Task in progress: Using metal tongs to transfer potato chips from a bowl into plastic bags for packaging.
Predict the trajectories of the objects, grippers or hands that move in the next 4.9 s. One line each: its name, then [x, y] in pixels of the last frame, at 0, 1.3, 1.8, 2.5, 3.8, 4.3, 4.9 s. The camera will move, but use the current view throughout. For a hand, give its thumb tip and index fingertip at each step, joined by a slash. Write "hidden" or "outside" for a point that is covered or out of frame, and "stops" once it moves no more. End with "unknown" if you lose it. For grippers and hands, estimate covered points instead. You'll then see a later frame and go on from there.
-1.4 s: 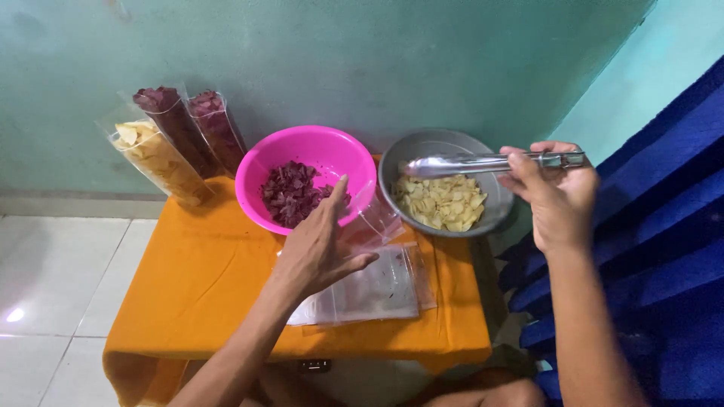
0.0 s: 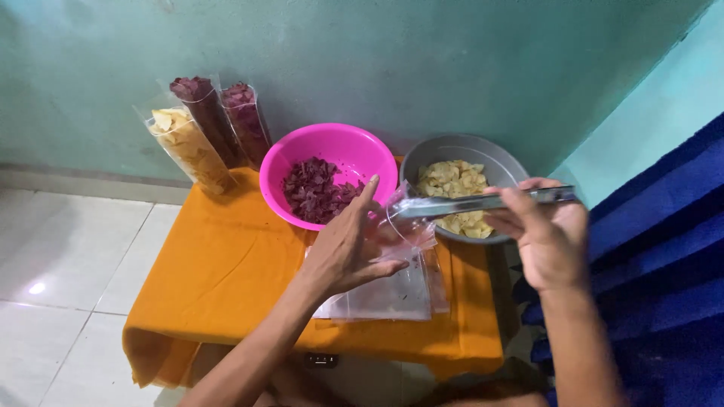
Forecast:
metal tongs: [484, 202] [527, 187] [455, 211] [503, 188] [483, 203] [481, 206] [484, 221]
clear plastic bag: [394, 233] [389, 223] [401, 233] [385, 218] [399, 229] [398, 229] [386, 230]
left hand: [402, 272]/[374, 182] [399, 260]/[365, 177] [411, 268]/[383, 176] [398, 251]/[361, 170] [409, 269]/[384, 179] [407, 271]/[381, 182] [409, 258]/[355, 174]
right hand: [512, 198]/[522, 186] [550, 184]/[572, 177] [461, 197]/[484, 189] [511, 180]/[534, 180] [509, 204]/[521, 184] [490, 217]/[506, 187] [482, 226]/[506, 215]

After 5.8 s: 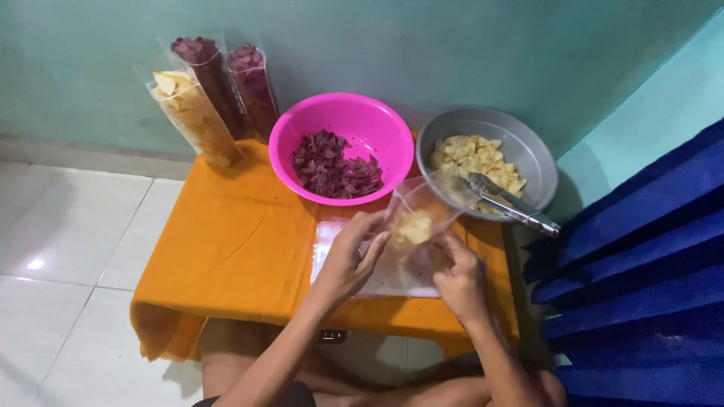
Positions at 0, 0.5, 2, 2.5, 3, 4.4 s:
clear plastic bag: [419, 220] [406, 225] [394, 220] [391, 219] [395, 219] [421, 216]
left hand: [390, 237]/[395, 210] [355, 246]/[338, 218] [356, 243]/[353, 242] [358, 245]/[351, 245] [354, 248]/[348, 248] [347, 243]/[343, 210]
right hand: [428, 249]/[424, 244] [422, 241]/[422, 239] [411, 242]/[413, 238] [410, 246]/[406, 241] [407, 250]/[405, 248] [428, 245]/[428, 248]

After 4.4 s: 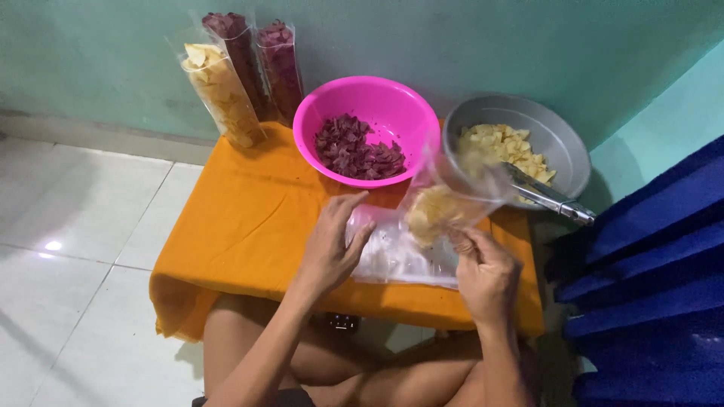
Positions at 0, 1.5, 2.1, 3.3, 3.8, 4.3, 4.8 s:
metal tongs: [541, 193] [541, 193] [536, 157] [547, 135] [666, 98] [586, 111] [618, 143]
clear plastic bag: [447, 203] [441, 193] [450, 180] [450, 174] [476, 171] [471, 170] [464, 171]
left hand: [371, 226]/[368, 193] [472, 218]/[421, 137] [483, 208]/[443, 138] [478, 206]/[432, 134] [483, 215]/[461, 142] [479, 214]/[450, 143] [479, 212]/[442, 144]
right hand: [454, 232]/[453, 235] [578, 197]/[625, 175] [540, 129]/[556, 142] [534, 142]/[554, 123] [658, 114]/[692, 80] [566, 141]/[585, 98] [599, 147]/[635, 135]

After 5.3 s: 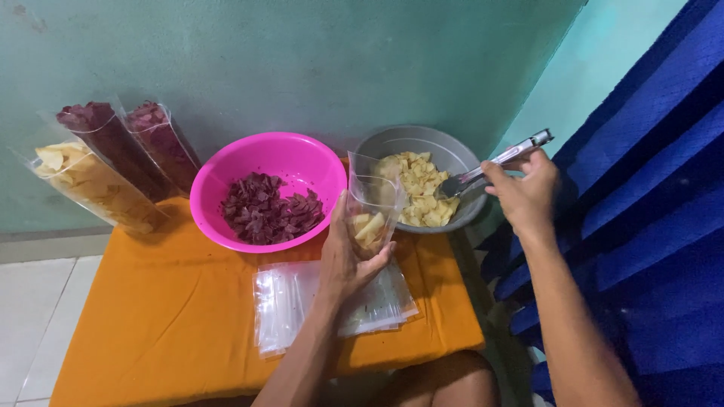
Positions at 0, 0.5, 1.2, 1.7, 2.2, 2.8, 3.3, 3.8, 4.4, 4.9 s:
metal tongs: [496, 163] [487, 162] [540, 114] [511, 119] [510, 162] [498, 164] [535, 137] [489, 126] [482, 178] [482, 171]
clear plastic bag: [372, 211] [372, 211] [374, 208] [373, 205] [401, 195] [358, 158] [355, 162] [350, 165] [336, 165] [324, 169]
left hand: [397, 246]/[345, 190] [396, 247]/[345, 190] [395, 251]/[348, 187] [389, 245]/[343, 189] [412, 244]/[364, 182] [336, 208]/[341, 131] [334, 195]/[338, 135] [323, 203]/[332, 142] [310, 206]/[315, 142] [299, 209]/[302, 146]
right hand: [484, 165]/[509, 151] [473, 166]/[501, 166] [541, 111]/[574, 90] [501, 124]/[535, 101] [504, 162]/[525, 152] [490, 179]/[502, 150] [547, 145]/[561, 129] [494, 125]/[517, 115] [470, 180]/[493, 165] [476, 177]/[500, 158]

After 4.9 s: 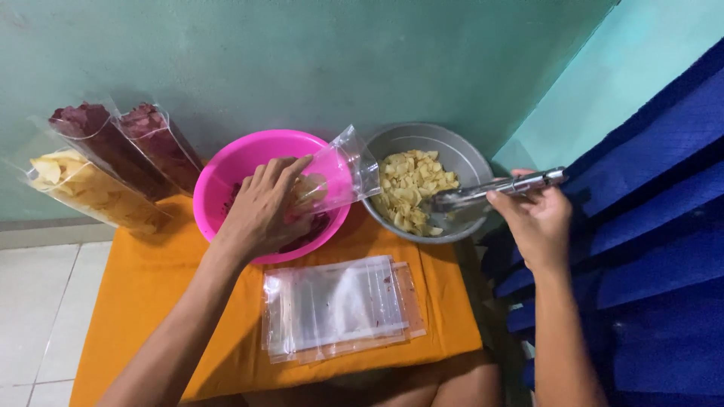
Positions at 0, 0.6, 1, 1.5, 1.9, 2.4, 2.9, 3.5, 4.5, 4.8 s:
metal tongs: [494, 190] [514, 179] [449, 181] [491, 194] [484, 188] [514, 175] [467, 167] [481, 182] [476, 166] [473, 185]
clear plastic bag: [330, 181] [342, 191] [351, 190] [336, 183] [339, 184] [342, 188] [345, 187] [337, 182] stops
left hand: [304, 222]/[307, 157] [318, 226]/[321, 165] [323, 232]/[332, 170] [311, 228]/[311, 157] [311, 229]/[314, 160] [320, 227]/[316, 161] [316, 226]/[323, 159] [310, 224]/[311, 159] [308, 223]/[308, 156] [311, 226]/[312, 160]
right hand: [487, 194]/[513, 175] [527, 185]/[546, 172] [471, 182]/[480, 186] [487, 192]/[515, 183] [479, 186]/[504, 177] [525, 178]/[541, 168] [465, 166]/[496, 150] [480, 181]/[502, 173] [480, 162]/[504, 152] [472, 183]/[496, 174]

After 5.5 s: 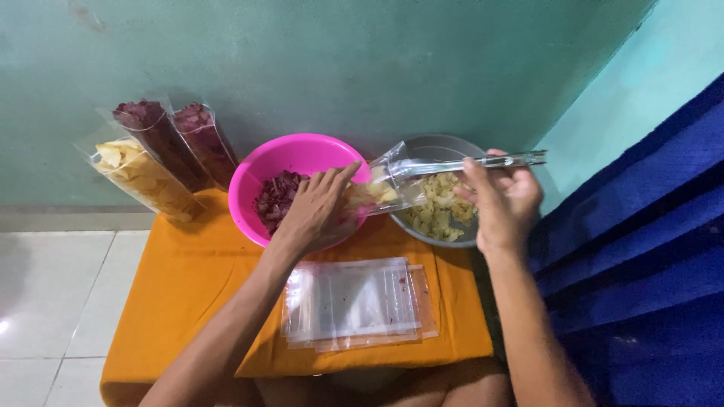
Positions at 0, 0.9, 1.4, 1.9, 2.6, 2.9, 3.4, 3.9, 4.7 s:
metal tongs: [466, 164] [489, 188] [502, 169] [500, 173] [535, 189] [493, 169] [499, 170] [497, 195] [531, 164]
clear plastic bag: [378, 188] [366, 187] [372, 188] [373, 185] [367, 186] [381, 189] [364, 181] [364, 183] [373, 188]
left hand: [348, 225]/[358, 162] [336, 222]/[343, 163] [339, 222]/[348, 163] [339, 221]/[349, 161] [341, 218]/[342, 161] [349, 224]/[358, 163] [335, 218]/[341, 159] [334, 220]/[338, 159] [347, 220]/[347, 163]
right hand: [471, 158]/[496, 154] [484, 190]/[506, 180] [509, 165]/[532, 159] [501, 174]/[526, 163] [534, 191]/[552, 176] [491, 167]/[519, 155] [497, 168]/[524, 157] [489, 195]/[515, 184] [538, 164]/[555, 155]

